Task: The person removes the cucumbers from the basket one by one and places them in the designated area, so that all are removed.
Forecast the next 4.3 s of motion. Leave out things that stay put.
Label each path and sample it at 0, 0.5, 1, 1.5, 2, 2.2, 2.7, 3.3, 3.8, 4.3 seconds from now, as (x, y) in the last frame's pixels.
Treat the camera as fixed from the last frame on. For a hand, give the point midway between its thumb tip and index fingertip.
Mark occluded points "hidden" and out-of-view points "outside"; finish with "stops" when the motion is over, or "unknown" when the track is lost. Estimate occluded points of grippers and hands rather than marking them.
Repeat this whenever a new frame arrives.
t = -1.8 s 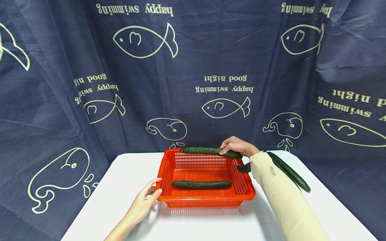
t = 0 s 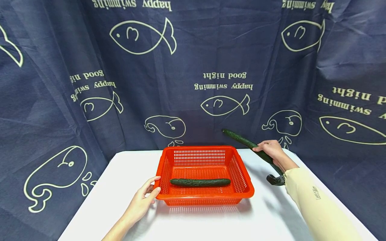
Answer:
dark green cucumber: (255, 148) (264, 154) (268, 162) (273, 170) stops
right hand: (255, 150) (265, 159) unknown

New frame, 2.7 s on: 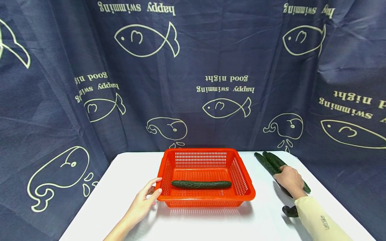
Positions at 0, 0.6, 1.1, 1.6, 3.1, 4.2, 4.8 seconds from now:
right hand: (281, 174) (260, 158) (242, 154) (228, 157) (211, 178) (216, 184) (212, 182)

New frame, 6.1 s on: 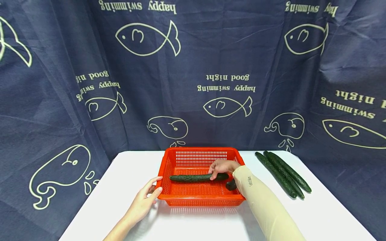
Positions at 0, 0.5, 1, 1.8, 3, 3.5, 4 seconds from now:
dark green cucumber: (199, 177) (200, 171) (203, 162) (216, 149) (255, 154) (263, 160) (267, 168)
right hand: (213, 178) (214, 171) (215, 164) (225, 153) (255, 157) (264, 165) (270, 174)

